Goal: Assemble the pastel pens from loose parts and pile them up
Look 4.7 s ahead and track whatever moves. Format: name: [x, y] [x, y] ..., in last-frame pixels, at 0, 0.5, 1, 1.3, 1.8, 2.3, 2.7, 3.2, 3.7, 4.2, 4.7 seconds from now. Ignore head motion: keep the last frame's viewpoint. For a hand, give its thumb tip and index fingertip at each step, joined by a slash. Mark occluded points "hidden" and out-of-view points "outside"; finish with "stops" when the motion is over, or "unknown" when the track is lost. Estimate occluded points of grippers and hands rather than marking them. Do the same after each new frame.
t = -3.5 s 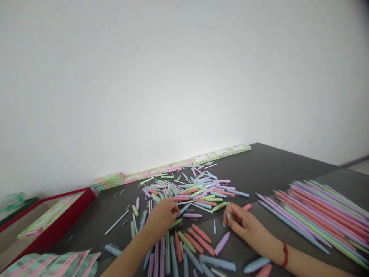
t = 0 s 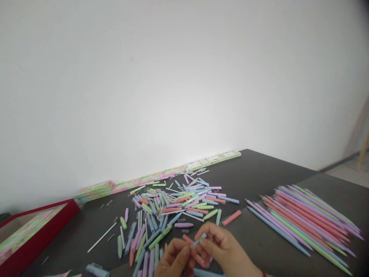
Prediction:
blue pen barrel: [232, 200] [232, 200] [232, 200] [232, 200] [232, 199] [225, 211] [189, 263] [193, 272] [197, 270] [170, 258] [163, 258]
small blue pen clicker: [200, 239] [199, 239] [195, 245] [198, 246] [225, 255] [227, 260] [217, 262] [200, 249] hidden hidden hidden
right hand: [197, 239]/[197, 244] [196, 240]/[196, 244] [203, 253]/[189, 234] [196, 242]/[188, 248] [227, 249]/[222, 257] [231, 252]/[225, 265] [216, 251]/[213, 264] [205, 241]/[202, 250] [204, 267]/[192, 257] outside/[209, 272] outside

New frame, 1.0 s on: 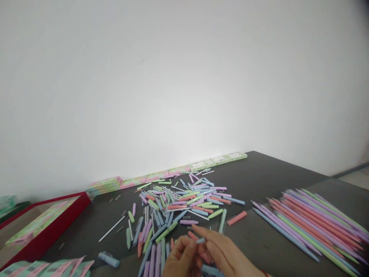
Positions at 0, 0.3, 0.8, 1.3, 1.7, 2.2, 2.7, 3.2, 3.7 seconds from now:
blue pen barrel: [238, 202] [238, 202] [239, 199] [233, 209] [197, 256] [201, 264] [204, 263] [178, 249] [172, 249]
small blue pen clicker: [201, 241] [203, 242] [230, 253] [233, 257] [223, 258] [206, 244] hidden hidden hidden
left hand: [196, 241]/[196, 254] [204, 244]/[200, 257] [232, 198]/[236, 198] [227, 204]/[233, 209] [196, 239]/[202, 246] [210, 274]/[206, 269] [211, 271]/[208, 274] [177, 237]/[183, 254] [173, 232]/[177, 261]
right hand: [209, 248]/[195, 230] [203, 238]/[194, 243] [233, 247]/[227, 255] [237, 249]/[230, 262] [222, 247]/[218, 260] [211, 237]/[208, 245] [210, 260]/[199, 250] [217, 274]/[214, 268] outside/[220, 276]

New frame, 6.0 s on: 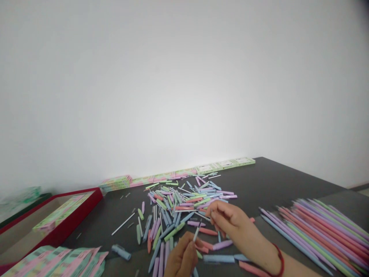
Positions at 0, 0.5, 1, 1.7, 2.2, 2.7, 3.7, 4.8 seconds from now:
blue pen barrel: hidden hidden hidden hidden hidden hidden [197, 265] outside
blue tapered pen tip section: hidden hidden outside outside [233, 264] [216, 209] [210, 244] [202, 267]
left hand: [196, 242]/[202, 252] [197, 240]/[202, 258] [199, 243]/[203, 260] [195, 237]/[201, 255] [196, 239]/[201, 257] [200, 243]/[202, 261] [205, 257]/[209, 267] [199, 276]/outside
right hand: [210, 213]/[208, 219] [206, 216]/[199, 219] [201, 226]/[196, 231] outside/[224, 269] [233, 271]/[238, 272] [213, 209]/[215, 217] [206, 250]/[209, 250] [205, 257]/[214, 274]

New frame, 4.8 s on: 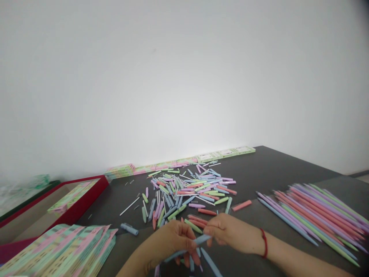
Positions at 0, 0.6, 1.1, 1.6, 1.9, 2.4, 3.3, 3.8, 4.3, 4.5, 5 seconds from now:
blue pen barrel: [178, 254] [191, 242] [192, 235] [187, 219] [181, 225] [179, 225] [269, 214] [190, 236] [234, 218] [247, 213] hidden
blue tapered pen tip section: [202, 239] [204, 239] [208, 233] [208, 235] [202, 249] [202, 249] [294, 231] [284, 231] [273, 230] [269, 230] hidden
left hand: [199, 247]/[200, 253] [201, 250]/[200, 246] [194, 242]/[199, 241] [176, 201]/[178, 196] [171, 202]/[176, 215] [173, 206]/[172, 217] [162, 204]/[170, 199] [194, 215]/[199, 229] unknown
right hand: [205, 232]/[212, 245] [204, 236]/[212, 245] [208, 239]/[212, 241] [204, 225]/[203, 250] [196, 246]/[195, 259] [196, 245]/[195, 260] [289, 232]/[297, 245] unknown

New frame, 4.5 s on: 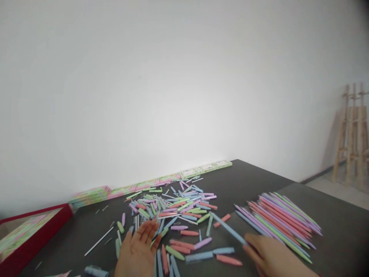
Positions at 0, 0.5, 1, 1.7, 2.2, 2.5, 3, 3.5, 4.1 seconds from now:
blue pen barrel: hidden hidden hidden [188, 251] [188, 255] [189, 269] stops
left hand: [136, 232]/[148, 223] [141, 233]/[149, 227] [144, 234]/[149, 231] unknown
right hand: [244, 247]/[250, 260] [215, 206]/[214, 208] [196, 205]/[195, 206] [192, 250]/[192, 258] [189, 215]/[188, 220] [182, 223]/[181, 226] [184, 230]/[184, 236] [174, 224]/[176, 230] [167, 218]/[168, 220]

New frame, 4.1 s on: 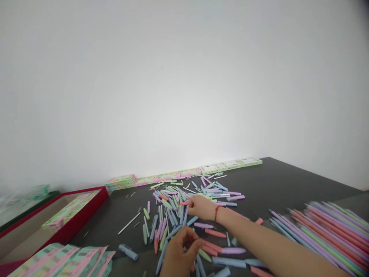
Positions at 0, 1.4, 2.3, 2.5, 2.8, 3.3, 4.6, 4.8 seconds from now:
blue pen barrel: [221, 273] [221, 273] [221, 273] [221, 273] outside [222, 258] [191, 236] [189, 236]
small blue pen clicker: hidden [211, 239] [211, 248] [212, 249] [230, 242] [230, 249] hidden hidden
left hand: [200, 240]/[198, 245] [213, 251]/[216, 262] [216, 253]/[215, 259] [211, 244]/[213, 255] outside [215, 267]/[219, 267] [197, 237]/[199, 242] [198, 233]/[199, 234]
right hand: [189, 212]/[191, 213] [209, 241]/[212, 244] [214, 251]/[211, 253] [217, 241]/[216, 243] [231, 237]/[234, 242] [231, 245]/[233, 249] [211, 220]/[209, 220] [214, 229]/[215, 233]

